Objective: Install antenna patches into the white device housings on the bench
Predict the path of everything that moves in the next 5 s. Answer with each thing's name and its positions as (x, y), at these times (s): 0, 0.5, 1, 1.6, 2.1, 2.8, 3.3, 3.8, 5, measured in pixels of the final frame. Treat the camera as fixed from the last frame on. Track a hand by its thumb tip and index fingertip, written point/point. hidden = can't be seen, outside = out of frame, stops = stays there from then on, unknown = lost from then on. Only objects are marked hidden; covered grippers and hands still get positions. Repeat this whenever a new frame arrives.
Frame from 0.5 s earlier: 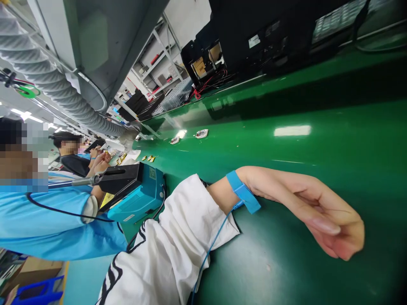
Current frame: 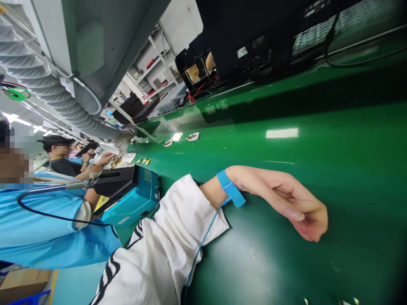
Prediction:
small antenna patch with wire: hidden hidden outside (351, 258) (348, 243) (350, 249) (346, 247) (347, 249) (352, 250)
left hand: (314, 225)/(280, 206) (335, 292)/(348, 281) outside (356, 268)/(377, 277) (343, 252)/(372, 257) (340, 253)/(370, 263) (346, 249)/(358, 259) (344, 249)/(360, 260) (346, 249)/(361, 262)

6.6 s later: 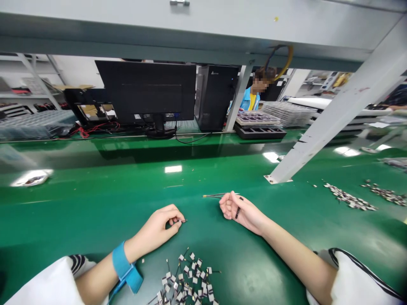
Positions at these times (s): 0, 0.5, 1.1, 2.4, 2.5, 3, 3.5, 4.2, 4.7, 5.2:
white device housing: hidden (277, 160) (277, 160) (260, 155) (259, 155) (245, 161) (234, 181) (212, 213) (216, 209) (217, 207)
small antenna patch with wire: (181, 221) (181, 221) (182, 221) (182, 224) (183, 224) (215, 210) (211, 196) (209, 217) (213, 219) (214, 218)
black plastic pry stick: (238, 212) (237, 213) (236, 214) hidden hidden hidden hidden hidden (229, 219) (230, 222)
left hand: (179, 222)/(184, 225) (180, 222)/(185, 224) (179, 223)/(184, 225) (177, 226)/(186, 227) (178, 226)/(187, 227) (211, 210)/(216, 212) (209, 197)/(214, 197) (206, 219)/(213, 219) (209, 222)/(216, 219) (210, 224)/(217, 222)
right hand: (229, 191)/(221, 203) (226, 196)/(222, 205) (225, 198)/(220, 206) (259, 150)/(262, 150) (255, 155)/(261, 155) (243, 162)/(245, 156) (237, 186)/(234, 172) (219, 212)/(210, 210) (224, 213)/(213, 206) (216, 225)/(214, 205)

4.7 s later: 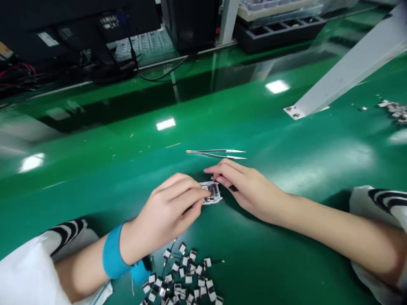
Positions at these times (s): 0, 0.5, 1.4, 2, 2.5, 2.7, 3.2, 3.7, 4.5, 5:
white device housing: (209, 192) (211, 187) (215, 190) (226, 194) (240, 198) (239, 200) (240, 203) (223, 198) (210, 196) (206, 194)
black plastic pry stick: (233, 188) (234, 195) (234, 197) (231, 194) (240, 173) (245, 175) (264, 185) (247, 171) (226, 189) (226, 191)
right hand: (223, 181)/(208, 174) (214, 201)/(208, 174) (213, 202)/(207, 175) (212, 201)/(208, 174) (224, 185)/(219, 172) (235, 166)/(234, 182) (266, 166)/(244, 176) (247, 175)/(244, 175) (225, 192)/(226, 194) (222, 193)/(231, 202)

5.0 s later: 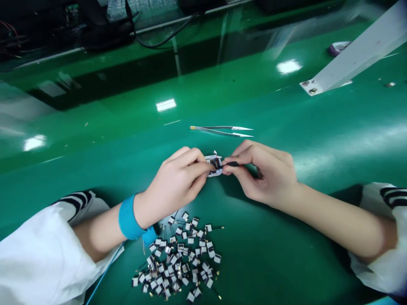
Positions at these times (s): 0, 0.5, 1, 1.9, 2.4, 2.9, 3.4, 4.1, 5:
white device housing: (213, 165) (213, 166) (215, 166) (218, 180) (217, 177) (216, 177) (215, 175) (212, 172) (215, 177)
left hand: (209, 171)/(215, 172) (210, 172)/(213, 174) (209, 171)/(214, 173) (211, 188)/(230, 149) (213, 187)/(220, 149) (210, 189)/(216, 149) (210, 186)/(213, 148) (213, 185)/(207, 146) (215, 191)/(211, 153)
right hand: (227, 166)/(236, 174) (227, 167)/(242, 176) (225, 166)/(240, 172) (218, 181)/(221, 176) (233, 172)/(224, 173) (221, 168)/(222, 171) (223, 169)/(212, 166) (213, 165)/(212, 166) (216, 170)/(217, 169)

